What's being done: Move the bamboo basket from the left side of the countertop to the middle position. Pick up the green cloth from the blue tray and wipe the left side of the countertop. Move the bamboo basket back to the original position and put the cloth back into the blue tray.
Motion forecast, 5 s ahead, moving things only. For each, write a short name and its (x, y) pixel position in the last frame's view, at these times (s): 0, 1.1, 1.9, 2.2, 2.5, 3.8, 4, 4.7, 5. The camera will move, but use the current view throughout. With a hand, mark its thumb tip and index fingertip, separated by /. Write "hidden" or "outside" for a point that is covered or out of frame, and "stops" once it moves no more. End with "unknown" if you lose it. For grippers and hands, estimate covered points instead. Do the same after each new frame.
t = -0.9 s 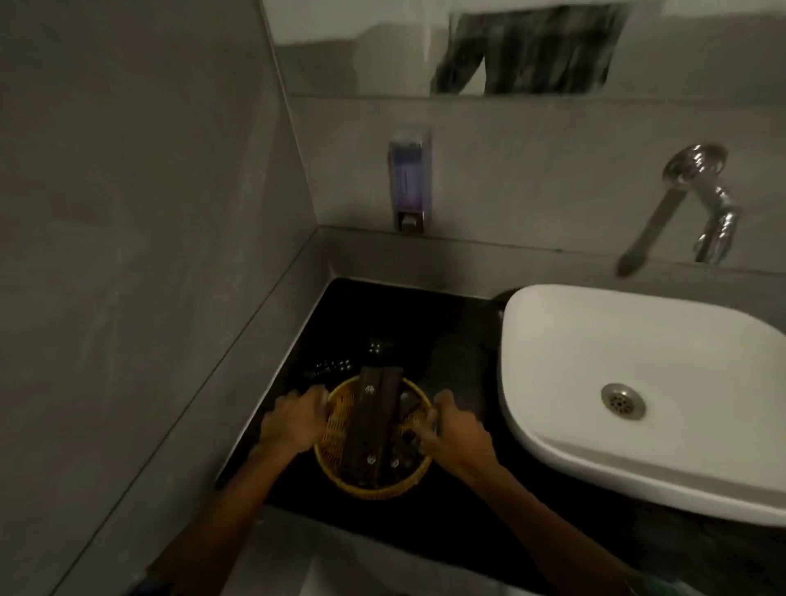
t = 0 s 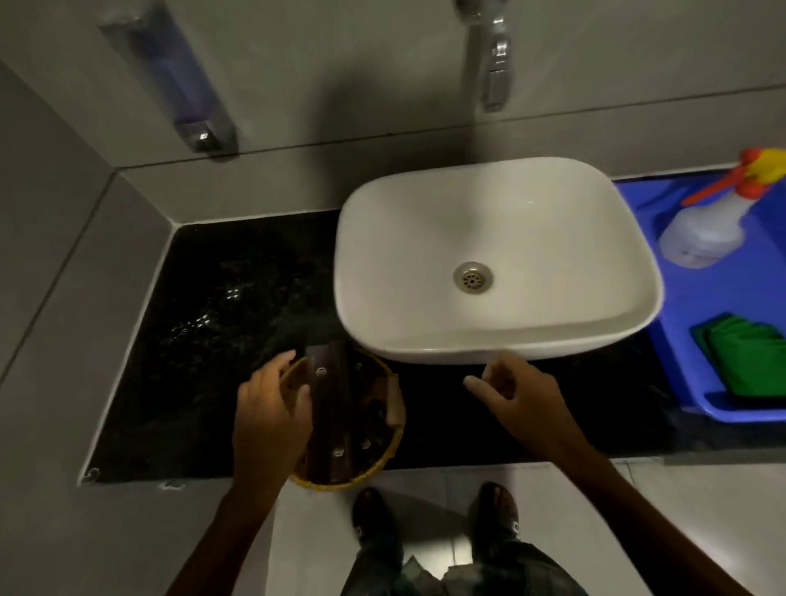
round woven bamboo basket: (340, 418) (331, 415) (331, 415) (331, 415) (331, 415) (331, 415) (331, 415) (241, 382) (208, 377)
folded green cloth: (745, 356) (709, 325) (178, 383) (189, 364) (193, 293) (243, 268) (245, 275) stops
left hand: (318, 385)/(305, 354) (651, 321)/(616, 277) (180, 381)/(157, 361) (212, 364)/(182, 347) (215, 291)/(193, 284) (265, 287)/(259, 263) (268, 342)/(269, 323) (188, 363)/(187, 344) (178, 337)/(172, 322)
right hand: (479, 379)/(503, 387) (762, 316)/(708, 301) (260, 324)/(274, 305) (310, 281)/(335, 261) (315, 281)/(337, 262) (313, 280)/(333, 257) (309, 333)/(319, 302) (297, 380)/(297, 367) (261, 353)/(270, 348)

